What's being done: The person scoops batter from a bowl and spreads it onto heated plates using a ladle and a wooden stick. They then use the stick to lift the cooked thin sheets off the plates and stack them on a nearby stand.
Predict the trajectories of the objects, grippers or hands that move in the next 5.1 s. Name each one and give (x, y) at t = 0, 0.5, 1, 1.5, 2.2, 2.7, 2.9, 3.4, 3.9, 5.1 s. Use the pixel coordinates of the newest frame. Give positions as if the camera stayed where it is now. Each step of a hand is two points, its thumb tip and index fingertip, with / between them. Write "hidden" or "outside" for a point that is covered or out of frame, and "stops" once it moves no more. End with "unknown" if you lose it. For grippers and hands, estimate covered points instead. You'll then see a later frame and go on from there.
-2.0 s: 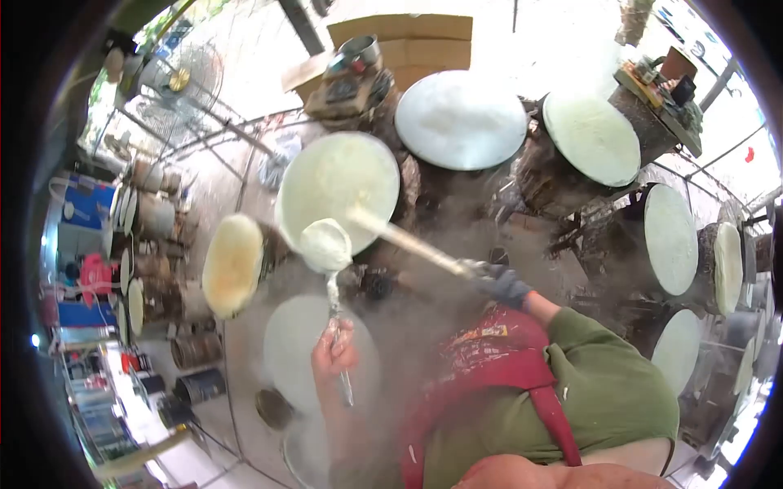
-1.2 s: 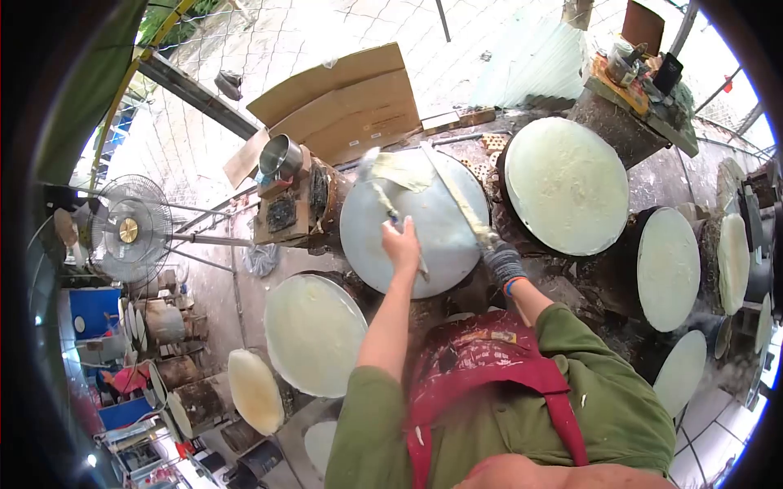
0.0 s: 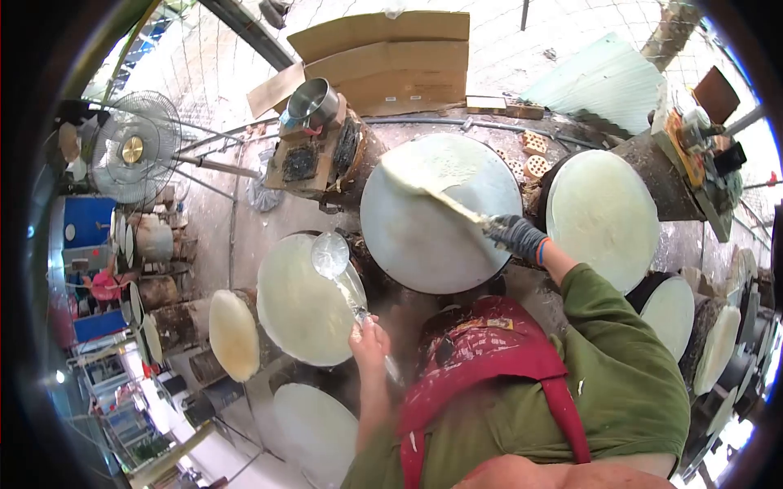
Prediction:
metal ladle: (346, 291) (363, 309) (363, 316) (372, 265) (317, 334) (313, 369) (318, 374) (365, 371) (389, 368) (406, 349)
flat wooden stick: (453, 205) (444, 215) (434, 172) (443, 200) (388, 276) (419, 293) (461, 255) (493, 248) (490, 248) (494, 241)
left hand: (366, 318)/(377, 319) (385, 332)/(395, 333) (383, 333)/(390, 337) (385, 293)/(377, 300) (343, 373)/(345, 373) (336, 397)/(340, 395) (343, 400)/(348, 398) (391, 399)/(396, 396) (413, 396)/(418, 395) (426, 374)/(432, 375)
right hand: (487, 230)/(487, 230) (504, 218)/(497, 211) (488, 181)/(491, 182) (490, 200)/(489, 196) (401, 293)/(400, 289) (429, 313)/(435, 306) (470, 296)/(473, 295) (509, 290)/(515, 284) (521, 276)/(523, 269) (525, 269)/(521, 276)

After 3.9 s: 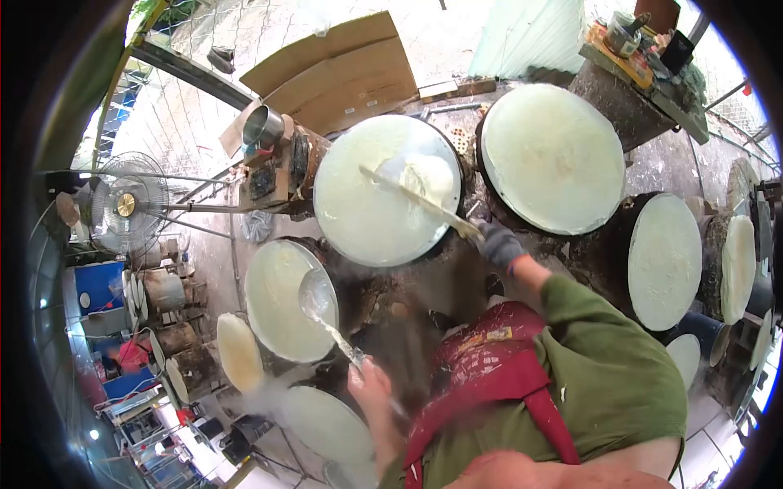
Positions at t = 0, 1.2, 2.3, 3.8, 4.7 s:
metal ladle: (335, 334) (343, 310) (326, 248) (313, 465) outside
flat wooden stick: (431, 207) (428, 197) (410, 224) (220, 286) (242, 348)
left hand: (364, 361)/(372, 361) (368, 334)/(377, 335) (311, 269)/(307, 276) (326, 476)/(330, 472) outside
right hand: (469, 226)/(473, 220) (469, 216)/(469, 226) (434, 256)/(432, 260) (237, 273)/(228, 265) (256, 349)/(251, 333)

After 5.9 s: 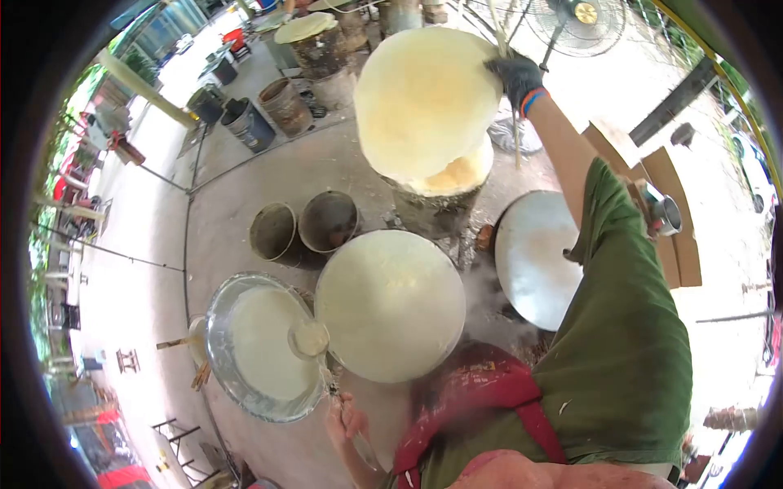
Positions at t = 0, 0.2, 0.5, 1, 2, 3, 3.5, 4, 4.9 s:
metal ladle: (328, 377) (328, 375) (334, 370) (415, 302) (477, 300) (430, 350) (449, 332) (537, 374) (664, 396)
flat wooden stick: (504, 61) (492, 104) (489, 153) (426, 256) (499, 370) (473, 400) (477, 408) (505, 427) (644, 435)
thin round pancake sheet: (428, 104) (415, 111) (429, 149) (438, 149) stops
dark greasy rag: (633, 215) (633, 215) (633, 215) (633, 215) (633, 210) (485, 253) (613, 263) (584, 377) (669, 437)
left hand: (331, 400)/(346, 397) (335, 405)/(350, 400) (341, 403)/(358, 399) (396, 329)/(415, 332) (469, 334)/(477, 340) (425, 390)/(445, 383) (429, 369)/(451, 370) (505, 390)/(516, 406) (659, 405)/(656, 420)
right hand: (485, 62)/(489, 61) (476, 114)/(478, 115) (476, 160)/(483, 159) (474, 299)/(483, 268) (642, 216)/(655, 219) (502, 256)/(491, 248) (605, 275)/(608, 261) (571, 382)/(572, 372) (665, 437)/(667, 434)

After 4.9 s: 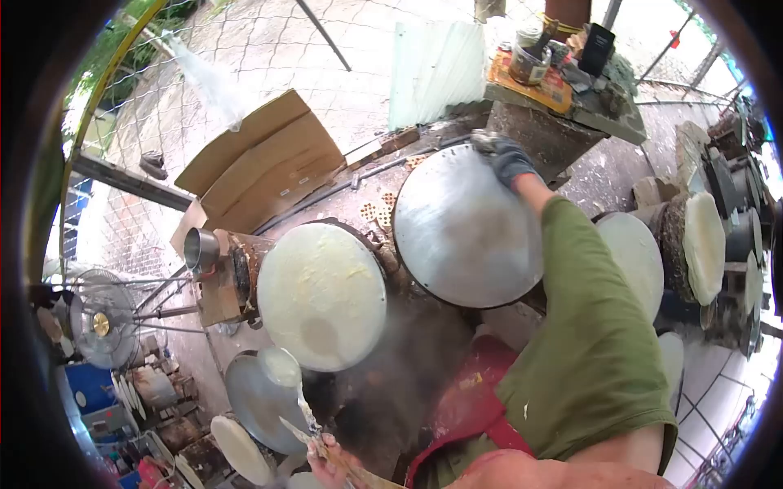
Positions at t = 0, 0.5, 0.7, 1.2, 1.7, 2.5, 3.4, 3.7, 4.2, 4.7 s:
metal ladle: (303, 406) (293, 438) (283, 474) outside outside outside outside outside outside outside
flat wooden stick: (345, 462) (328, 482) outside outside outside outside outside outside outside outside
dark greasy rag: (486, 143) (512, 307) (415, 348) (245, 331) (217, 304) stops
left hand: (304, 444)/(326, 440) (287, 462)/(304, 462) outside outside outside outside outside outside outside outside
right hand: (488, 147)/(485, 138) (503, 324)/(502, 308) (427, 358)/(427, 344) (240, 345)/(236, 333) (240, 436)/(239, 431) outside outside outside outside outside

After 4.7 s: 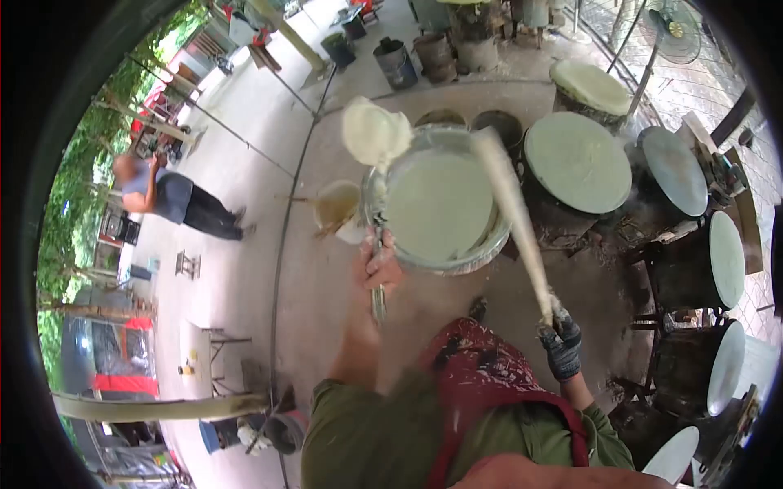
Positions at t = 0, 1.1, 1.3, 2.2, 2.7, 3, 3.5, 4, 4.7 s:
metal ladle: (378, 196) (702, 164) (711, 160) (650, 121) (635, 132) (642, 143) (663, 142) (657, 148) (642, 145)
flat wooden stick: (521, 232) (699, 242) (715, 208) (694, 183) (702, 175) (695, 169) (692, 159) stops
left hand: (368, 234)/(386, 238) (696, 167)/(699, 178) (710, 163)/(711, 173) (656, 142)/(652, 146) (645, 158)/(643, 162) (653, 166)/(650, 172) (674, 163)/(674, 169) (668, 169)/(668, 175) (653, 165)/(647, 169)
right hand: (543, 327)/(551, 306) (692, 278)/(695, 275) (711, 240)/(712, 240) (697, 192)/(696, 194) (707, 194)/(703, 193) (703, 190)/(700, 190) (707, 181)/(703, 186) stops

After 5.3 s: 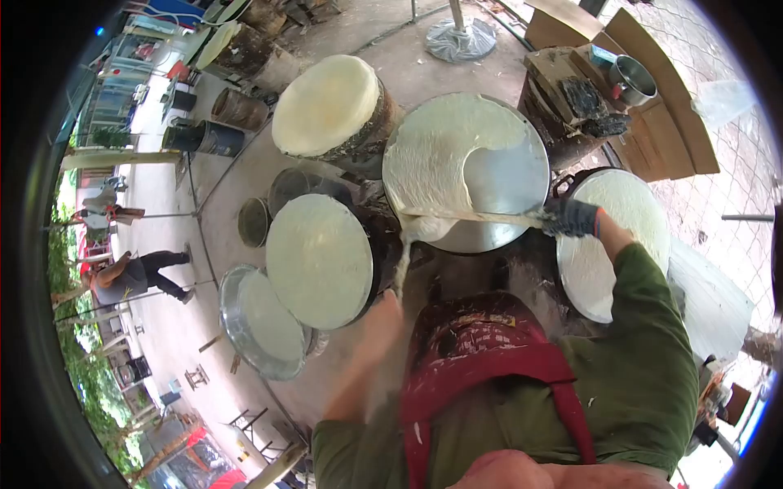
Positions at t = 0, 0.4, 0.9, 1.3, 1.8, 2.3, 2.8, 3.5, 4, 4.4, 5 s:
metal ladle: (404, 259) (335, 242) (321, 281) (359, 293) (388, 289) (386, 289) (417, 278) (451, 195) (453, 222) (642, 413) (669, 403)
flat wooden stick: (483, 218) (426, 230) (447, 238) (480, 239) (516, 220) (471, 160) (535, 211) (488, 245) (488, 249) (607, 422) (635, 421)
left hand: (400, 301)/(391, 301) (346, 290)/(348, 287) (335, 317)/(338, 317) (374, 328)/(380, 327) (404, 327)/(409, 327) (403, 334)/(405, 335) (432, 316)/(434, 317) (455, 217)/(456, 226) (429, 237)/(443, 250) (630, 410)/(623, 423) (655, 414)/(653, 406)
right hand: (545, 229)/(542, 227) (426, 265)/(426, 255) (456, 268)/(457, 263) (494, 268)/(498, 263) (534, 257)/(536, 254) (505, 210)/(516, 204) (546, 257)/(543, 249) (487, 279)/(486, 273) (485, 297)/(490, 284) (573, 435)/(581, 433) (610, 433)/(611, 432)

